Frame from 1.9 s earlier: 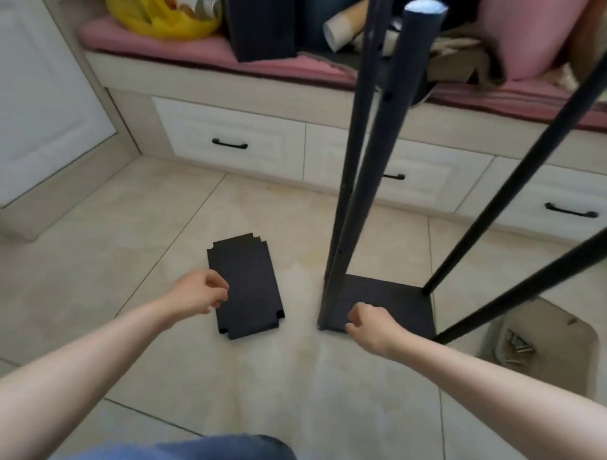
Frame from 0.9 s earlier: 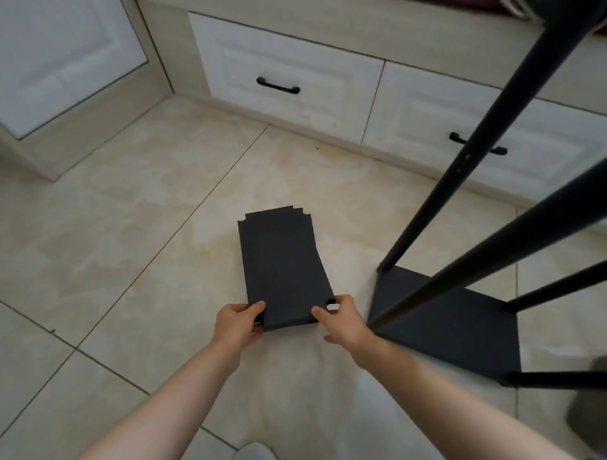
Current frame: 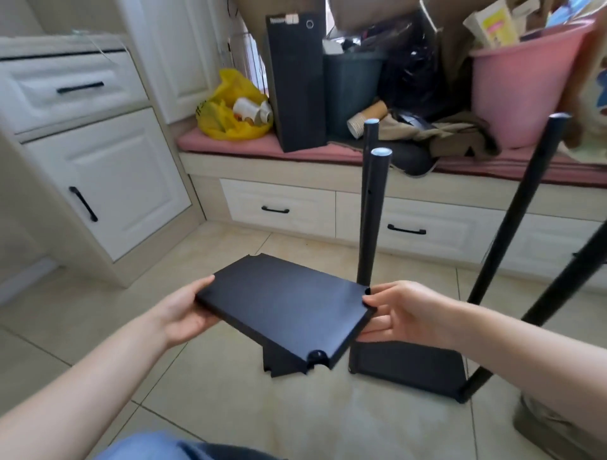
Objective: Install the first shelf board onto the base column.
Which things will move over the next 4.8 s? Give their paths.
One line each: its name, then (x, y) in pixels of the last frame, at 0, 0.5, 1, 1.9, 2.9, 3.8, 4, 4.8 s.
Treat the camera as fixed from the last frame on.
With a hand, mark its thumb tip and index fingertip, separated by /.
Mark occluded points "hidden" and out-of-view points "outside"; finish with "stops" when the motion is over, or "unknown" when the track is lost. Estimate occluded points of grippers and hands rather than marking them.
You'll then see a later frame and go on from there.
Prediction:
black notched shelf board: (286, 305) (359, 298) (434, 239) (472, 135) (469, 147) (463, 160) (465, 166) (463, 177)
left hand: (218, 280)/(232, 285) (265, 280)/(273, 287) (312, 234)/(311, 242) (381, 107)/(371, 118) (384, 126)/(376, 140) (383, 145)/(381, 156) (389, 148)/(388, 169) (387, 167)/(388, 186)
right hand: (364, 307)/(351, 305) (489, 299)/(477, 319) outside outside (600, 136)/(598, 149) (596, 156)/(591, 162) (595, 160)/(594, 164) (601, 164)/(592, 172)

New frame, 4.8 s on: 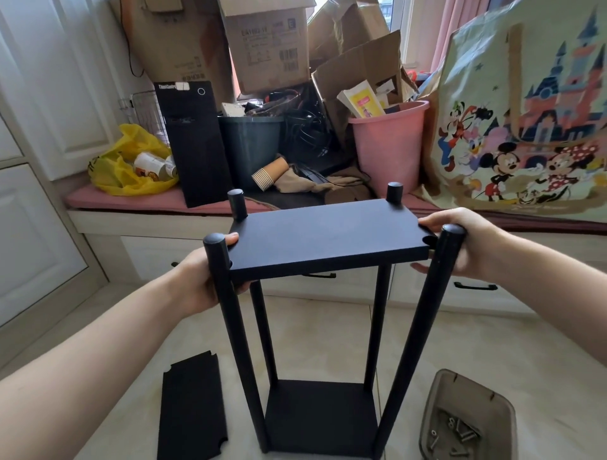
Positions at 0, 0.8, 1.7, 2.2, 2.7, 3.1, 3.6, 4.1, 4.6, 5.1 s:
black notched shelf board: (328, 236) (324, 273) (323, 315) (320, 324) (316, 319) (318, 318) (317, 343) (320, 340) (328, 334) (328, 332)
black four-post rack frame: (321, 415) (321, 415) (321, 415) (321, 415) (317, 413) (326, 412) (331, 452) (318, 455) (321, 447) (321, 447)
left hand: (244, 236)/(252, 252) (248, 266)/(255, 282) (253, 307)/(263, 319) (254, 316)/(260, 326) (248, 318)/(251, 329) (260, 338)/(275, 357) (288, 379)/(302, 385) (310, 433)/(311, 439) (290, 336)/(292, 363) (288, 347)/(297, 361)
right hand: (416, 227)/(412, 232) (413, 269)/(419, 274) (401, 324)/(405, 327) (397, 336)/(402, 339) (397, 315)/(393, 319) (401, 335)/(395, 334) (309, 415)/(321, 356) (357, 398)/(338, 390) (365, 394)/(357, 358) (382, 376)/(369, 393)

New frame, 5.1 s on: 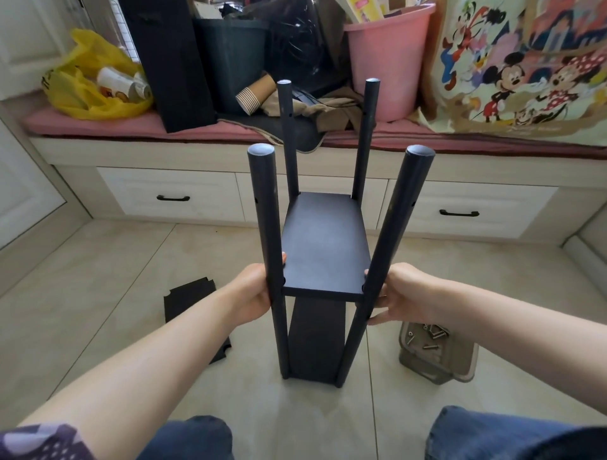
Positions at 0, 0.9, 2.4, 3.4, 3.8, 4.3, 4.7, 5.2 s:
black notched shelf board: (324, 242) (323, 249) (321, 256) stops
black four-post rack frame: (316, 341) (316, 343) (314, 346) (335, 352) stops
translucent brown plastic hardware bin: (437, 348) (437, 348) (437, 348) (437, 348) (437, 348) (423, 345) (388, 377) (381, 390)
left hand: (286, 257)/(294, 270) (288, 271)/(285, 284) (282, 279)/(291, 287) (344, 298)/(339, 292) (342, 299)/(342, 295) (342, 301)/(344, 298) (350, 308)/(349, 301) (348, 307)/(341, 298)
right hand: (373, 279)/(363, 289) (360, 285)/(357, 296) (359, 298)/(354, 301) (374, 291)/(372, 294) (411, 346)/(417, 351) (403, 374)/(398, 368) (368, 426)/(365, 422) (391, 407)/(387, 404)

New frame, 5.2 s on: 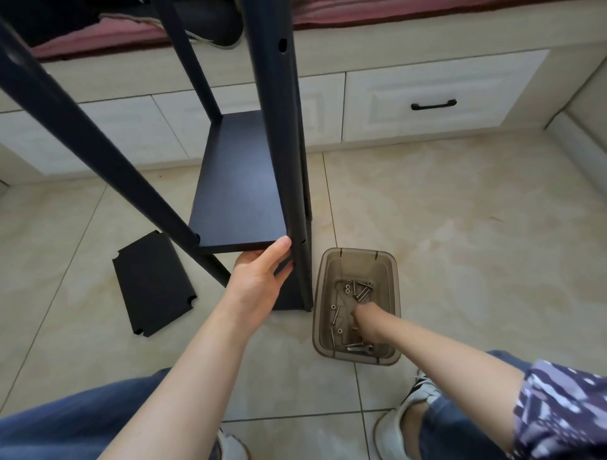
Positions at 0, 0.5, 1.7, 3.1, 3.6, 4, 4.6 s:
left hand: (290, 241)/(287, 229) (286, 242)/(287, 235) (282, 236)/(293, 232) (279, 233)/(287, 231) (278, 233)/(289, 233) stops
right hand: (365, 326)/(362, 323) (366, 321)/(358, 318) (312, 255)/(315, 251) (305, 245)/(307, 247) (306, 248)/(307, 249) (302, 247)/(305, 248) (297, 249)/(305, 251)

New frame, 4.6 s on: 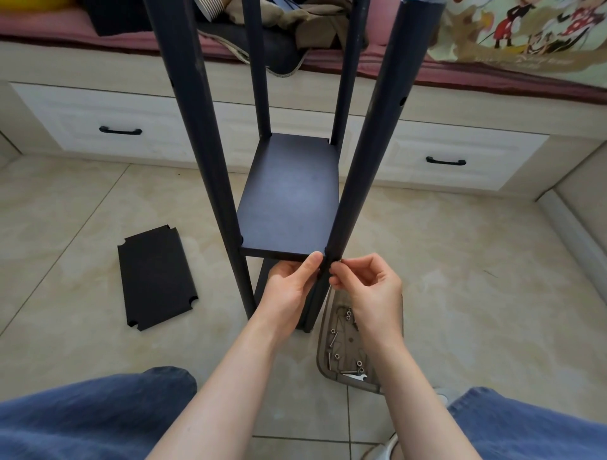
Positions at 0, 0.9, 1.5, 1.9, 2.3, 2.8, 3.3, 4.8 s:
left hand: (319, 251)/(325, 250) (319, 250)/(330, 249) (318, 250)/(332, 247) (316, 251)/(331, 246) (316, 249)/(332, 246) (313, 250)/(313, 243) (327, 276)/(312, 239) (333, 261)/(325, 236)
right hand: (333, 265)/(340, 268) (343, 268)/(341, 268) (343, 269)/(341, 266) (342, 268)/(340, 266) (341, 265)/(338, 266) (331, 262)/(325, 231) (327, 260)/(320, 238) (343, 352)/(336, 349)

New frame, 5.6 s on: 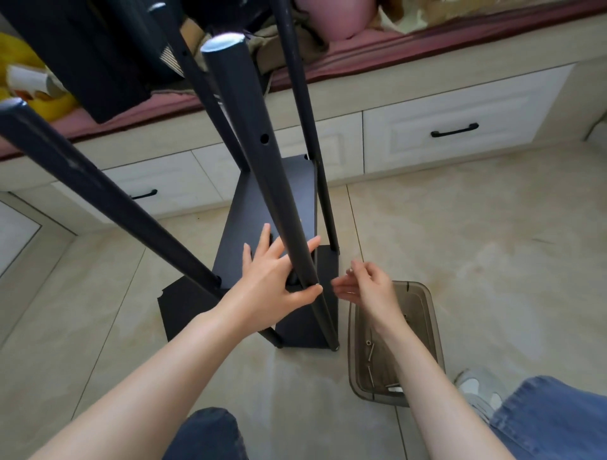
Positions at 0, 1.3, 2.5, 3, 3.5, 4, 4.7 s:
black notched shelf board: (261, 218) (157, 232) (185, 287) (183, 292) stops
black four-post rack frame: (308, 308) (281, 259) (283, 248) stops
silver bolt: hidden hidden (212, 337) (209, 340) (206, 344) (211, 352) (218, 363)
small silver nut: (350, 271) hidden (241, 297) (242, 309) (244, 309) hidden hidden
left hand: (320, 283)/(319, 233) (177, 276)/(165, 235) (211, 338)/(200, 315) (208, 347)/(221, 349) (210, 349)/(182, 351) (214, 345)/(219, 316) (221, 361)/(221, 329)
right hand: (355, 260)/(345, 271) (229, 263)/(236, 272) (237, 298)/(250, 297) (239, 310)/(253, 308) (240, 310)/(255, 311) (242, 313)/(250, 314) (222, 341)/(222, 345)

